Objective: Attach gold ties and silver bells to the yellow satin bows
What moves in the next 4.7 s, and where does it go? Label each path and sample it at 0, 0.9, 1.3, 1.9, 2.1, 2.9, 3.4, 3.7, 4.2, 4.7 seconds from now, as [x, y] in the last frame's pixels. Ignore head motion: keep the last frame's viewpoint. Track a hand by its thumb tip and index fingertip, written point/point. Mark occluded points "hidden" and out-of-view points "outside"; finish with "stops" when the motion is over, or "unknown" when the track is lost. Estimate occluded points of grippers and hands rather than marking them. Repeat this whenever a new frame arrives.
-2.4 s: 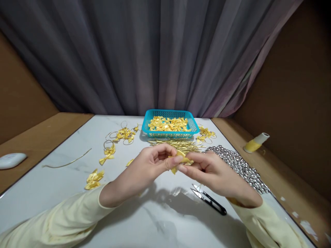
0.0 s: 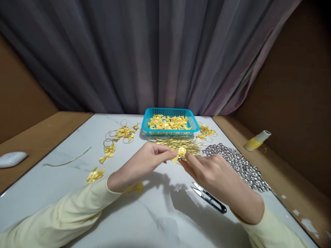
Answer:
yellow satin bow with silver bell: [180, 154] [178, 156] [178, 154] [180, 159] [180, 161] [180, 161] [180, 159] [175, 159] [156, 191] [153, 193]
gold tie: hidden hidden [204, 181] [216, 184] [215, 186] [218, 193] [217, 192] [217, 192] hidden hidden
left hand: [176, 155]/[172, 166] [177, 153]/[177, 159] [178, 153]/[179, 159] [182, 154]/[183, 165] [182, 157]/[187, 168] [180, 159]/[181, 166] [180, 156]/[181, 162] [176, 159]/[177, 165] [156, 187]/[158, 194] [150, 191]/[156, 191]
right hand: [186, 164]/[192, 168] [181, 169]/[192, 182] [183, 158]/[189, 170] [184, 157]/[188, 170] [185, 159]/[190, 171] [194, 176]/[204, 189] [221, 184]/[232, 196] unknown

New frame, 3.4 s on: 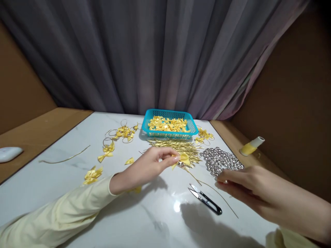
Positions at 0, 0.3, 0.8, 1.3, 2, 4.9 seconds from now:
yellow satin bow with silver bell: [180, 160] [175, 161] [154, 191] [151, 193] [149, 188] [149, 188]
left hand: [181, 156]/[182, 163] [177, 159]/[177, 166] [155, 187]/[157, 194] [149, 191]/[155, 192] [135, 210]/[123, 218] unknown

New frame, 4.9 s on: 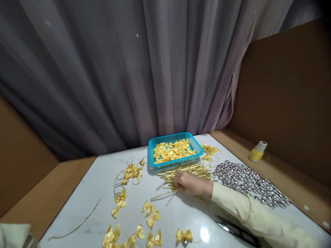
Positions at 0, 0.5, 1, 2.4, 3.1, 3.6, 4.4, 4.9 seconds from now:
gold tie: [172, 195] [172, 173] [179, 165] [181, 177] [183, 176] [184, 194] [180, 203] [182, 203]
right hand: [185, 188]/[180, 192] [178, 167]/[176, 171] [183, 166]/[184, 157] [194, 167]/[189, 172] [188, 169]/[186, 175] [182, 187]/[181, 185] [186, 201]/[182, 210] [187, 202]/[185, 212]

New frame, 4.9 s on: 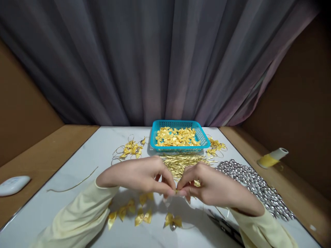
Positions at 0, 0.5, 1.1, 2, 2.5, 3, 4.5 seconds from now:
gold tie: [177, 192] [176, 187] [179, 185] [180, 186] [180, 190] [181, 189] [186, 187]
left hand: [174, 197]/[178, 200] [173, 189]/[179, 193] [174, 185]/[178, 185] [178, 186]/[181, 187] [180, 186]/[181, 188] [183, 188]/[183, 185] [183, 173]/[180, 165]
right hand: [182, 192]/[178, 201] [182, 188]/[179, 194] [181, 189]/[181, 196] [185, 190]/[181, 195] [185, 192]/[180, 199] [187, 190]/[183, 197] [194, 180]/[185, 173]

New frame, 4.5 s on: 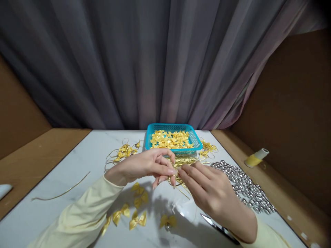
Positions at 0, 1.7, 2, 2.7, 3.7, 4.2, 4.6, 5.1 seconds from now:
yellow satin bow with silver bell: [168, 222] [173, 223] [176, 217] [200, 183] [203, 189] [204, 190] [206, 191] [202, 193]
gold tie: [180, 186] [187, 218] [192, 215] [205, 207] [206, 209] [207, 211] [207, 221] [206, 213]
left hand: [178, 172]/[175, 166] [170, 226]/[172, 216] [174, 218]/[170, 220] [194, 188]/[193, 186] [185, 192]/[206, 184] [194, 201]/[187, 196] [191, 193]/[183, 205] [189, 195]/[183, 205]
right hand: [188, 179]/[179, 173] [198, 211]/[188, 217] unknown

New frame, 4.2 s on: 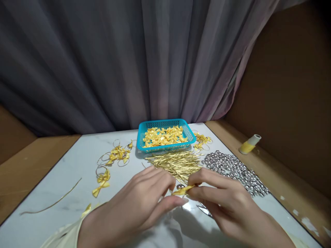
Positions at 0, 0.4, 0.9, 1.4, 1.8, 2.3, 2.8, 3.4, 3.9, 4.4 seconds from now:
gold tie: [190, 209] [191, 220] [191, 211] [192, 211] [191, 216] [196, 216] [194, 219] [191, 214] [190, 209] [191, 212]
left hand: [178, 201]/[171, 197] [176, 192]/[169, 205] [175, 194]/[169, 206] [183, 196]/[174, 208] [183, 199]/[172, 210] [182, 196]/[170, 210] [184, 197]/[171, 207] [182, 197]/[173, 211] [184, 198]/[171, 211] [184, 196]/[175, 211]
right hand: [204, 194]/[187, 204] [195, 196]/[188, 211] [189, 193]/[188, 202] [191, 193]/[191, 204] [192, 196]/[191, 206] [191, 196]/[190, 205] [190, 197]/[188, 205] [192, 198]/[189, 204] [195, 193]/[191, 203] [193, 192]/[195, 192]

